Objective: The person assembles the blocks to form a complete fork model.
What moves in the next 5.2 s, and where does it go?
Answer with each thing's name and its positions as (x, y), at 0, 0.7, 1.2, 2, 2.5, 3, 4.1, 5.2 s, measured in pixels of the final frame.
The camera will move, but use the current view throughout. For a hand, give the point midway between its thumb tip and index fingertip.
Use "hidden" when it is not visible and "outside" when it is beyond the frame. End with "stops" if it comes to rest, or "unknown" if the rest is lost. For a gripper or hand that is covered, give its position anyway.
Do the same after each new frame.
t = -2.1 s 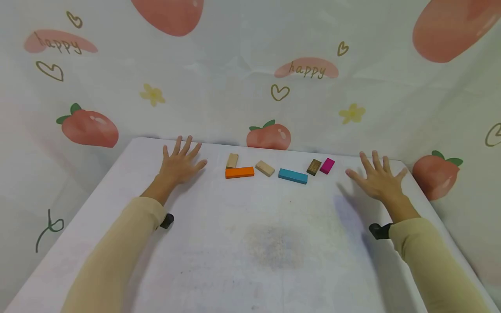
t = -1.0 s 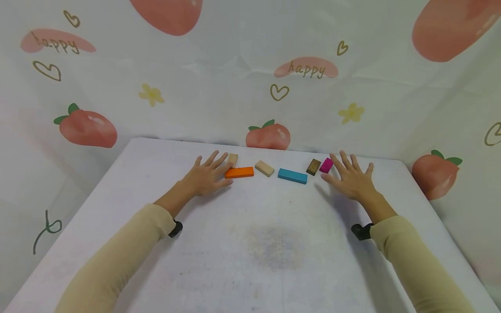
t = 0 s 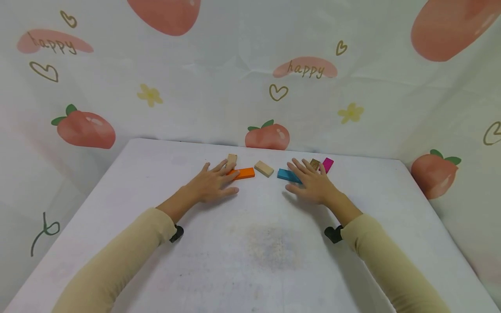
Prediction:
long orange block: (241, 174) (243, 175) (246, 177) (248, 185) (252, 187) (256, 184) (269, 190) (271, 196)
short pale wooden block: (264, 169) (264, 168) (268, 168) (269, 183) (270, 186) (274, 201) (270, 215) (272, 223)
left hand: (235, 182) (238, 185) (240, 189) (245, 196) (248, 199) (252, 199) (267, 210) (269, 217)
right hand: (285, 175) (268, 185) (269, 190) (270, 202) (270, 200) (273, 217) (270, 235) (273, 240)

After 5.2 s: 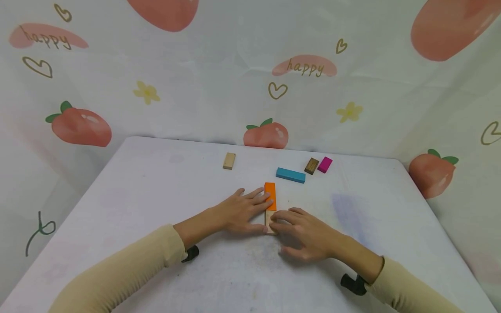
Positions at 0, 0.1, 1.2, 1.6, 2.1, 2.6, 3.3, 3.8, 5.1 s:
long blue block: (290, 175) (290, 175) (288, 174) (278, 175) (269, 179) stops
left hand: (268, 217) (268, 217) (269, 216) (269, 216) (269, 216) (269, 216) (269, 215) (267, 214) (222, 169)
right hand: (272, 240) (273, 240) (295, 185) (286, 186) (278, 189) (278, 190) (276, 189) (272, 200) (272, 202)

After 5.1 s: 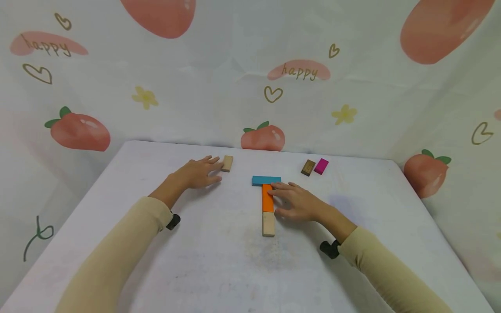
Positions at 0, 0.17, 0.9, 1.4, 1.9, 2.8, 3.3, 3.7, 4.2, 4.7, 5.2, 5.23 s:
short pale wooden block: (227, 163) (227, 163) (234, 163) (242, 164) (248, 165) (252, 168) stops
short brown block: (308, 168) (308, 168) (308, 168) (308, 168) (308, 168) (308, 168) (308, 168) (308, 168) (308, 168) (308, 167) (299, 166) (298, 165)
left hand: (219, 172) (219, 172) (230, 175) (240, 177) (246, 181) (250, 184) (250, 183) (253, 187) (264, 202) stops

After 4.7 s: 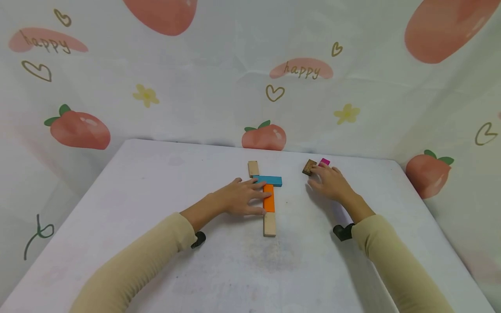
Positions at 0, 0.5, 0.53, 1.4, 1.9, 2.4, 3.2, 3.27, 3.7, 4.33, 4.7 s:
short brown block: (309, 167) (301, 165) (299, 165) (277, 166) (269, 167) stops
right hand: (310, 176) (301, 174) (300, 173) (280, 173) (272, 176) (270, 179) (268, 180) (268, 180) (269, 180) (271, 179) (294, 172)

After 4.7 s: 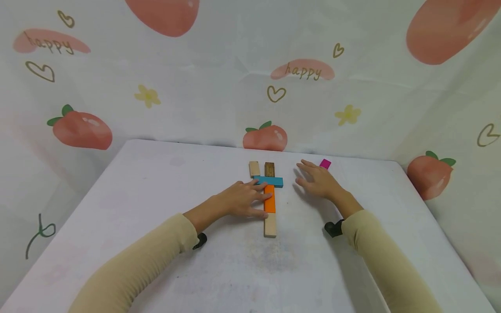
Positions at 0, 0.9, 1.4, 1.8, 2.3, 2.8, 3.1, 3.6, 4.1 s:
short magenta block: (324, 165) (312, 168) (298, 169) (290, 169) (284, 171) stops
right hand: (295, 173) (311, 174) (296, 176) (288, 177) (282, 179) unknown

